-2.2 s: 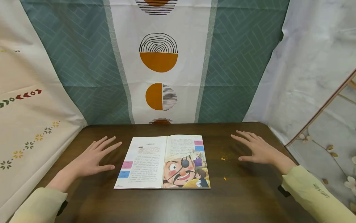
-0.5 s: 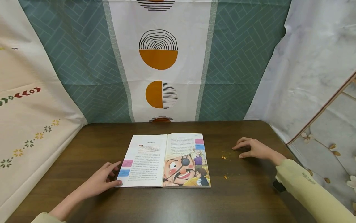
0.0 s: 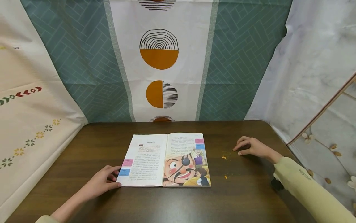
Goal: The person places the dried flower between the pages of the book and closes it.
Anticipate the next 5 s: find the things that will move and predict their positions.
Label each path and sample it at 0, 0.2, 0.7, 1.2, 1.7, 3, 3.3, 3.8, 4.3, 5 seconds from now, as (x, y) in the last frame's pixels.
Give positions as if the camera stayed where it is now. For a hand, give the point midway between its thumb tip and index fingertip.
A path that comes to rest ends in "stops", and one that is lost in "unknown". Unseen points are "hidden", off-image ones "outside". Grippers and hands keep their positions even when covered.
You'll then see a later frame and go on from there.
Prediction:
dried yellow flower sprig: (226, 154) (226, 154) (226, 154) (229, 156) (227, 154) (194, 133) (183, 131) (161, 136) (145, 153) (141, 159)
right hand: (235, 152) (235, 152) (233, 151) (232, 151) (231, 149) (199, 127) (188, 127) (166, 131) (150, 145) (144, 151)

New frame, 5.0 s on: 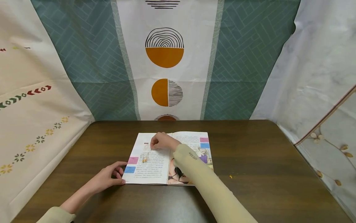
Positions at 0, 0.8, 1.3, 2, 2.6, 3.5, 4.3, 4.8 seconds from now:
right hand: (150, 149) (148, 152) (149, 151) (148, 148) (152, 145) (174, 147) (210, 156) (225, 159)

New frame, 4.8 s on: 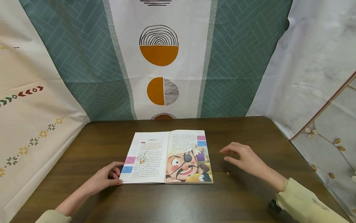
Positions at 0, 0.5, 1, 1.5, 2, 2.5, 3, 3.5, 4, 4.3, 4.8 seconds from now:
right hand: (221, 156) (232, 164) (239, 170) (238, 170) (238, 170) (238, 170) (238, 169) (239, 170) (239, 169) (240, 168) (237, 166)

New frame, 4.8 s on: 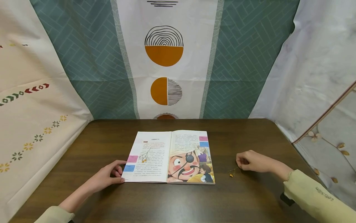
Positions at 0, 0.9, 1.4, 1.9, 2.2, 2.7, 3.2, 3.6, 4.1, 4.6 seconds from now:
right hand: (239, 167) (237, 167) (224, 167) (208, 175) (205, 179) (205, 179) (206, 174) (208, 167) (205, 155) (194, 143)

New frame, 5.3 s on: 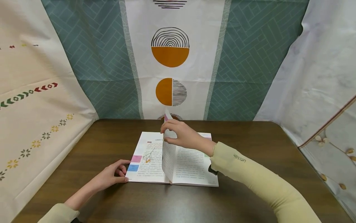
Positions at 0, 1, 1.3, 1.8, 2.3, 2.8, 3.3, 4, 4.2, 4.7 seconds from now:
right hand: (162, 137) (138, 149) (137, 153) (136, 158) (139, 160) (149, 158) (164, 158) (172, 160) (180, 155) (220, 152)

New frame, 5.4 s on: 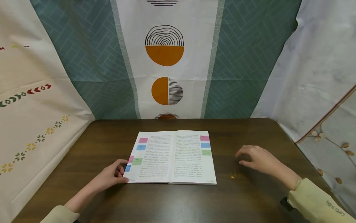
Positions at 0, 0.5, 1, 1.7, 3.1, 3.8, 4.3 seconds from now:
small dried yellow flower sprig: (234, 175) (234, 175) (234, 175) (235, 172) (229, 168) (226, 159) (212, 145)
right hand: (237, 161) (239, 167) (239, 168) (239, 168) (235, 164) (230, 154) (216, 140)

